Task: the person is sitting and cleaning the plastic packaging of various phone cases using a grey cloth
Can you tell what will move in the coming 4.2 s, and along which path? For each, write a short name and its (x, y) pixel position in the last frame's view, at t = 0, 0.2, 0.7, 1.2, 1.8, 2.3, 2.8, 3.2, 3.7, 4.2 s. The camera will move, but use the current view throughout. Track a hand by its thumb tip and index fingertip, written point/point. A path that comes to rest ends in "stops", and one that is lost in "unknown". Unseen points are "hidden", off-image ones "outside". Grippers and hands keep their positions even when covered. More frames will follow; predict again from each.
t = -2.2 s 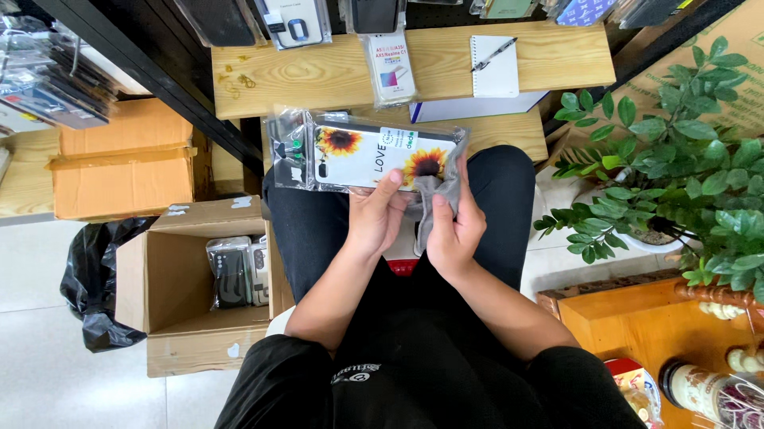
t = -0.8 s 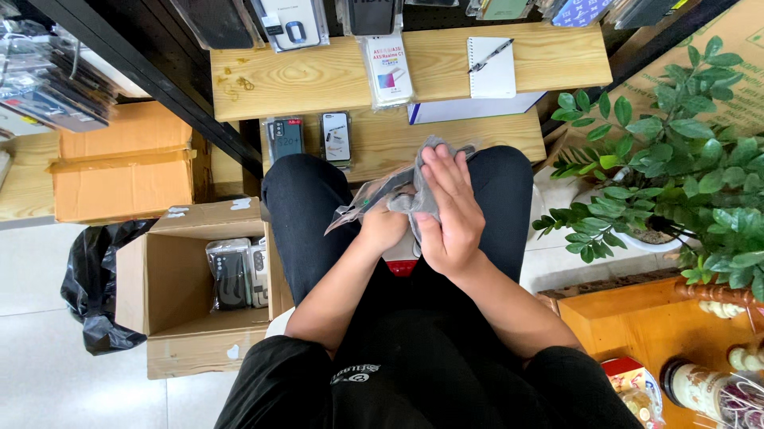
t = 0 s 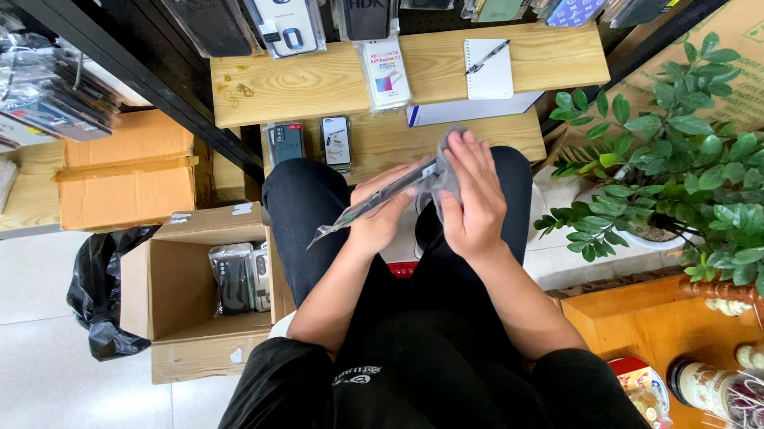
sunflower phone case in clear plastic bag: (384, 194) (379, 175) (349, 157) (371, 167) (397, 161) (395, 166) (380, 165) (378, 171) (376, 169) (383, 159)
grey cloth: (445, 173) (465, 175) (429, 204) (376, 234) (399, 206) (401, 169) (383, 230) (386, 240) (384, 231) (387, 227)
left hand: (422, 189)/(421, 168) (406, 186)/(399, 164) (352, 179)/(354, 127) (345, 152)/(380, 140) (385, 171)/(387, 132) (390, 174)/(394, 137) (374, 160)/(379, 134) (368, 154)/(375, 138) (359, 161)/(398, 157) (373, 195)/(401, 164)
right hand: (442, 188)/(444, 152) (472, 169)/(473, 141) (438, 204)/(428, 179) (380, 260)/(369, 227) (404, 212)/(395, 179) (406, 180)/(403, 144) (388, 243)/(374, 214) (387, 268)/(372, 239) (384, 282)/(363, 254) (397, 266)/(374, 221)

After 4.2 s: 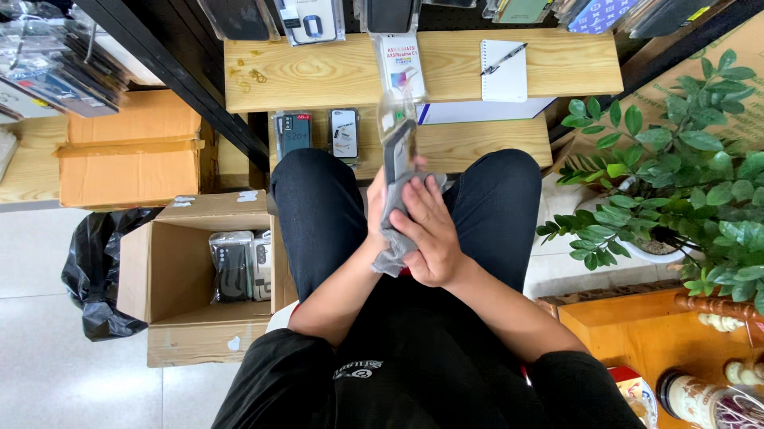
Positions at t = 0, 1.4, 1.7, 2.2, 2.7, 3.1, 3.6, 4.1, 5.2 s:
sunflower phone case in clear plastic bag: (399, 153) (413, 183) (411, 186) (408, 193) (445, 144) (420, 197) (423, 198) (403, 192) (430, 200)
grey cloth: (401, 220) (436, 179) (421, 172) (440, 160) (413, 181) (441, 173) (475, 168) (458, 179) (462, 169)
left hand: (386, 188)/(416, 159) (433, 215)/(438, 166) (421, 209)/(435, 189) (431, 201)/(436, 197) (423, 211)/(427, 211) (430, 210)/(454, 181) (427, 204)/(436, 145) (409, 190)/(409, 131) (429, 209)/(441, 155)
right hand: (408, 261)/(388, 214) (448, 189)/(440, 154) (410, 223)/(396, 182) (442, 180)/(433, 141) (386, 238)/(370, 200) (455, 182)/(437, 141) (499, 153)/(473, 134) (467, 160)/(465, 152) (470, 172)/(451, 128)

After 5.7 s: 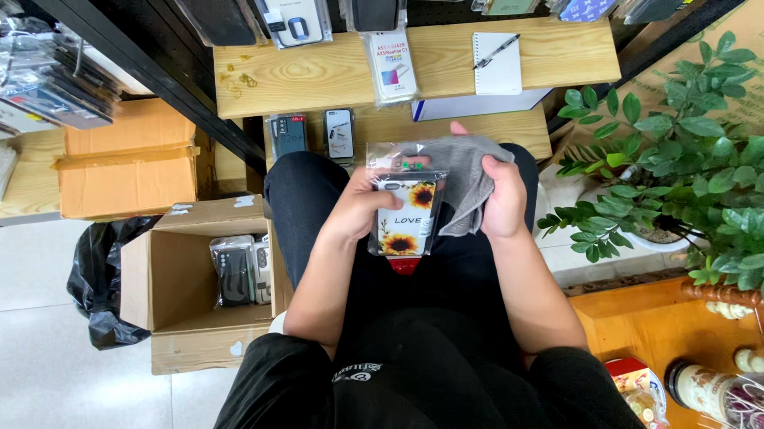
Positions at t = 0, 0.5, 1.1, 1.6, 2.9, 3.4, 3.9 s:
sunflower phone case in clear plastic bag: (405, 210) (388, 186) (397, 173) (384, 145) (436, 185) (381, 154) (390, 164)
grey cloth: (466, 176) (456, 178) (429, 178) (428, 175) (453, 174) (465, 188) (413, 206)
left hand: (412, 209)/(424, 168) (383, 176)/(375, 135) (395, 151)/(404, 143) (348, 146)/(380, 129) (451, 236)/(442, 152) (353, 187)/(357, 119) (381, 210)/(375, 138)
right hand: (484, 162)/(460, 127) (490, 155)/(480, 156) (454, 170)/(437, 172) (424, 214)/(426, 185) (466, 141)/(451, 94) (511, 171)/(479, 148) (423, 208)/(421, 163)

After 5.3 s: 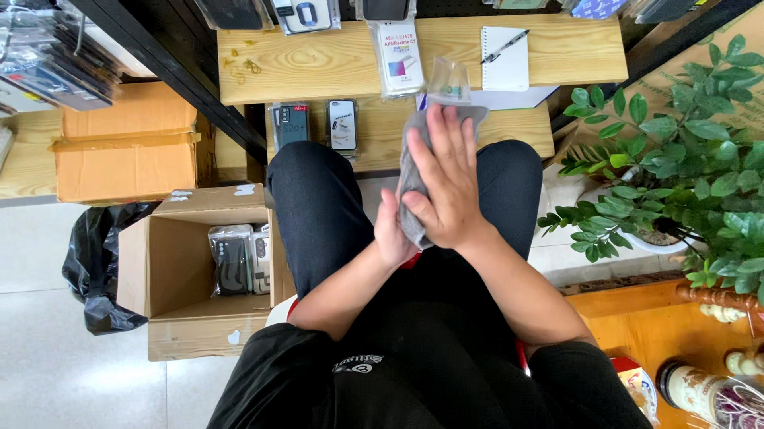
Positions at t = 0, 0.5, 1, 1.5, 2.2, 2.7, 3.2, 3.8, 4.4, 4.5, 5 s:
sunflower phone case in clear plastic bag: (436, 107) (431, 185) (399, 243) (419, 208) (413, 195) (402, 241) (414, 193) (425, 207) (400, 190) (406, 191) (417, 193)
grey cloth: (418, 167) (455, 159) (438, 157) (438, 157) (435, 165) (430, 161) (430, 173) (470, 174) (437, 204) (436, 203) (446, 176)
left hand: (386, 193)/(414, 155) (441, 233)/(434, 150) (410, 230)/(432, 200) (428, 224)/(441, 155) (419, 222)/(439, 155) (396, 208)/(419, 176) (393, 214)/(438, 153) (414, 187)/(416, 129) (381, 161)/(376, 109) (385, 164)/(382, 113) (402, 166)/(398, 123)
right hand: (405, 200)/(409, 131) (474, 146)/(472, 83) (410, 208)/(395, 166) (440, 187)/(438, 142) (439, 194)/(436, 145) (407, 219)/(397, 174) (424, 195)/(421, 136) (494, 140)/(460, 139) (436, 183)/(427, 173) (436, 179)/(430, 173) (438, 156)/(449, 140)

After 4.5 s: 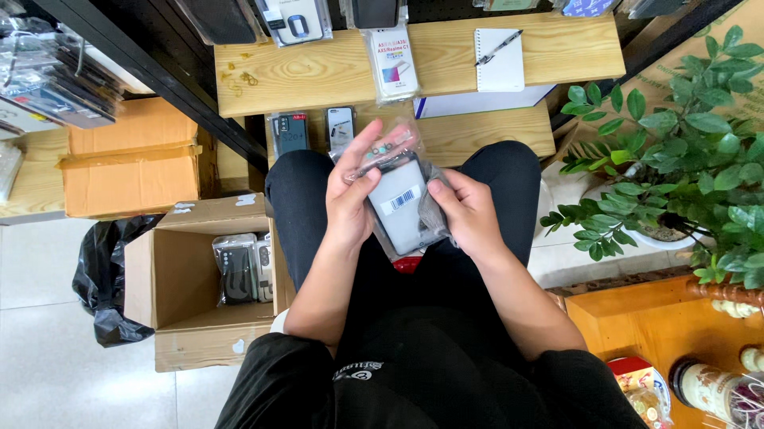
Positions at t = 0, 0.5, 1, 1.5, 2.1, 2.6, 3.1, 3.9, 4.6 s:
sunflower phone case in clear plastic bag: (401, 198) (411, 200) (419, 222) (437, 209) (419, 208) (429, 202) (395, 175) (427, 144) (440, 178)
grey cloth: (432, 209) (440, 182) (451, 179) (482, 161) (506, 162) (471, 194) (456, 198) (420, 178) (490, 127)
left hand: (377, 173)/(373, 122) (395, 174)/(389, 132) (418, 190)/(421, 147) (443, 198)/(439, 181) (417, 191)/(417, 173) (432, 188)/(427, 180) (388, 153)/(382, 144) (378, 151)/(409, 125) (419, 202)/(426, 152)
right hand: (431, 184)/(425, 179) (430, 162)/(441, 146) (443, 152)/(457, 141) (481, 124)/(494, 116) (531, 103)/(513, 115) (450, 156)/(453, 152) (460, 167)/(457, 154) (393, 222)/(392, 183) (510, 107)/(499, 102)

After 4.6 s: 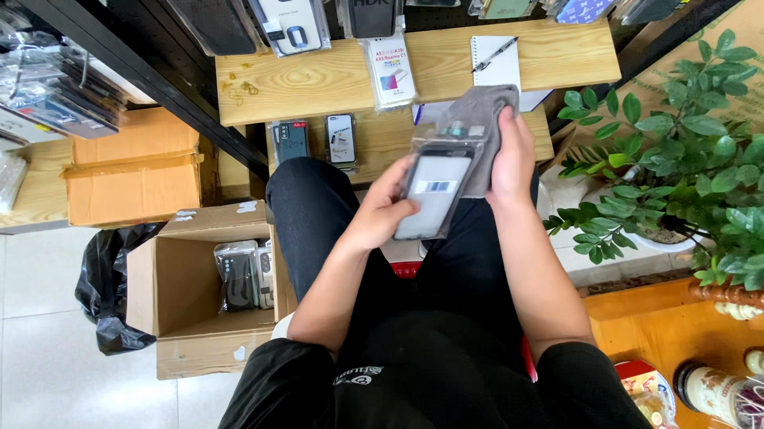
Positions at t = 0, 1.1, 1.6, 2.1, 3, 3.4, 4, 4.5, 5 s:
sunflower phone case in clear plastic bag: (438, 181) (389, 183) (362, 232) (429, 184) (420, 165) (372, 200) (395, 207) (369, 219) (422, 183)
grey cloth: (487, 131) (425, 187) (427, 189) hidden hidden (429, 193) (437, 213) (424, 194) hidden
left hand: (418, 205)/(424, 156) (373, 154)/(378, 146) (383, 180)/(386, 173) (388, 174)/(403, 180) (380, 165)/(395, 161) (356, 168)/(387, 158) (363, 174)/(398, 166) (370, 185)/(385, 183) (401, 177)/(402, 170)
right hand: (507, 111)/(496, 106) (430, 162)/(424, 165) (431, 166)/(424, 170) (428, 169)/(420, 175) (426, 173)/(422, 181) (427, 172)/(424, 184) (424, 175)/(418, 189) (425, 176)/(423, 182) (426, 176)/(422, 184)

